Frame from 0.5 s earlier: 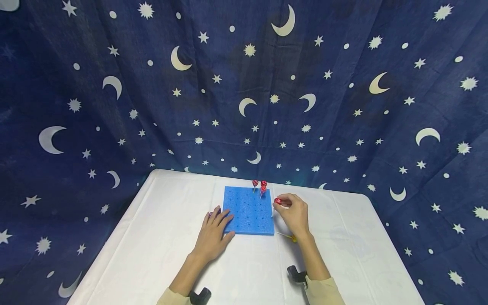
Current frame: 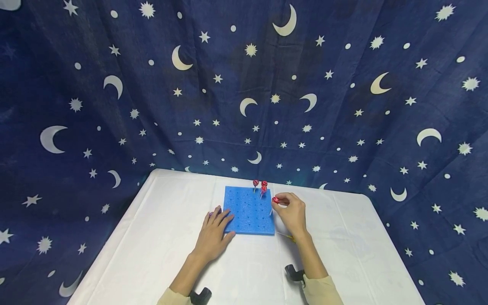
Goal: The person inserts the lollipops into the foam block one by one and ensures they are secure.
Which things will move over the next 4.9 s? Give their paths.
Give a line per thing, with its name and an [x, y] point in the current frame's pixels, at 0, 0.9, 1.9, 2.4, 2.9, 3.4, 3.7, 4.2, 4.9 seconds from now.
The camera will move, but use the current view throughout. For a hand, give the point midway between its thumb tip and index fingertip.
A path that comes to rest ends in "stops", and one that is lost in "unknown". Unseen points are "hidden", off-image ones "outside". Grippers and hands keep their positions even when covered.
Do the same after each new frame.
red lollipop: [274, 202] [271, 198] [266, 195] [263, 194] [261, 193] [260, 190] stops
right hand: [276, 201] [271, 198] [266, 194] [264, 193] [261, 192] [260, 189] stops

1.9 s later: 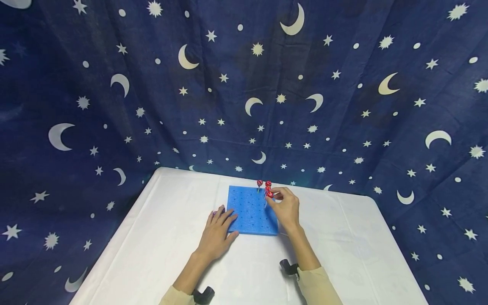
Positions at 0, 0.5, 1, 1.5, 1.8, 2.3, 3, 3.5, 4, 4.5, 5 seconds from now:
red lollipop: [270, 196] [267, 195] [265, 193] [264, 191] stops
right hand: [270, 195] [268, 193] [266, 192] [264, 190] [263, 189] [262, 189] [262, 188] [267, 190] [272, 194] [277, 199] [283, 204]

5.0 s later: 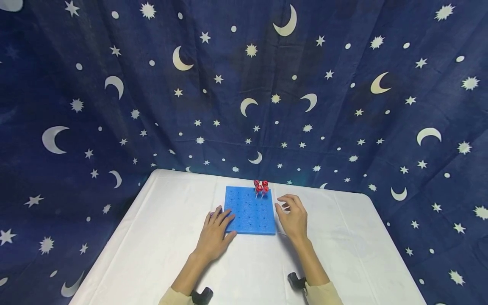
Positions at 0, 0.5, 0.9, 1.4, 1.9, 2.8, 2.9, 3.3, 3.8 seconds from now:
yellow lollipop: hidden [288, 236] [288, 236] [288, 236] [295, 238] [295, 238] [295, 237] [297, 230] [297, 220]
right hand: [279, 203] [284, 210] [286, 217] [291, 224] [295, 236] [298, 242] [298, 242] [299, 233] [298, 221]

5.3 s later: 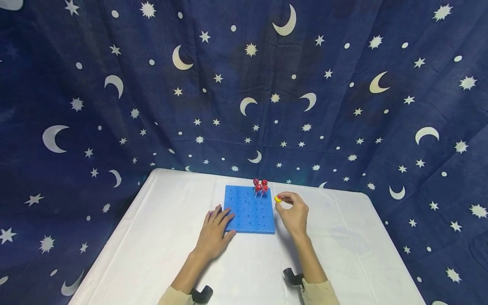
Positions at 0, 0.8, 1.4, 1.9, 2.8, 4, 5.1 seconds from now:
yellow lollipop: [278, 201] [273, 197] [269, 195] [266, 194] [264, 194] stops
right hand: [281, 200] [277, 197] [272, 195] [270, 194] [265, 194] [265, 211] [263, 222]

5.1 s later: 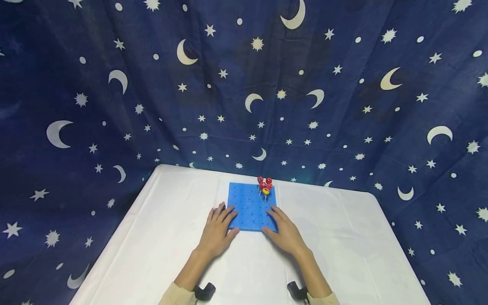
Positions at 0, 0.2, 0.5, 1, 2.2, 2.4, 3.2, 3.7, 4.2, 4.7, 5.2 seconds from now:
dark magenta lollipop: hidden hidden hidden [215, 211] [215, 211] [214, 209] [214, 201] [215, 194] [221, 190] [227, 186] [231, 184]
left hand: [239, 221] [239, 221] [238, 218] [221, 208] [216, 212] [215, 210] [214, 200] [216, 194] [222, 190] [227, 186] [233, 183]

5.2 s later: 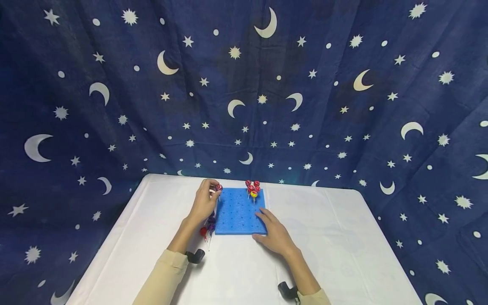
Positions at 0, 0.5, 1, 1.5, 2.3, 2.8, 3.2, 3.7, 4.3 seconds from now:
left hand: [220, 188] [223, 186] [223, 184] [223, 183] [224, 183] [225, 183] [224, 182] [219, 189] [216, 199]

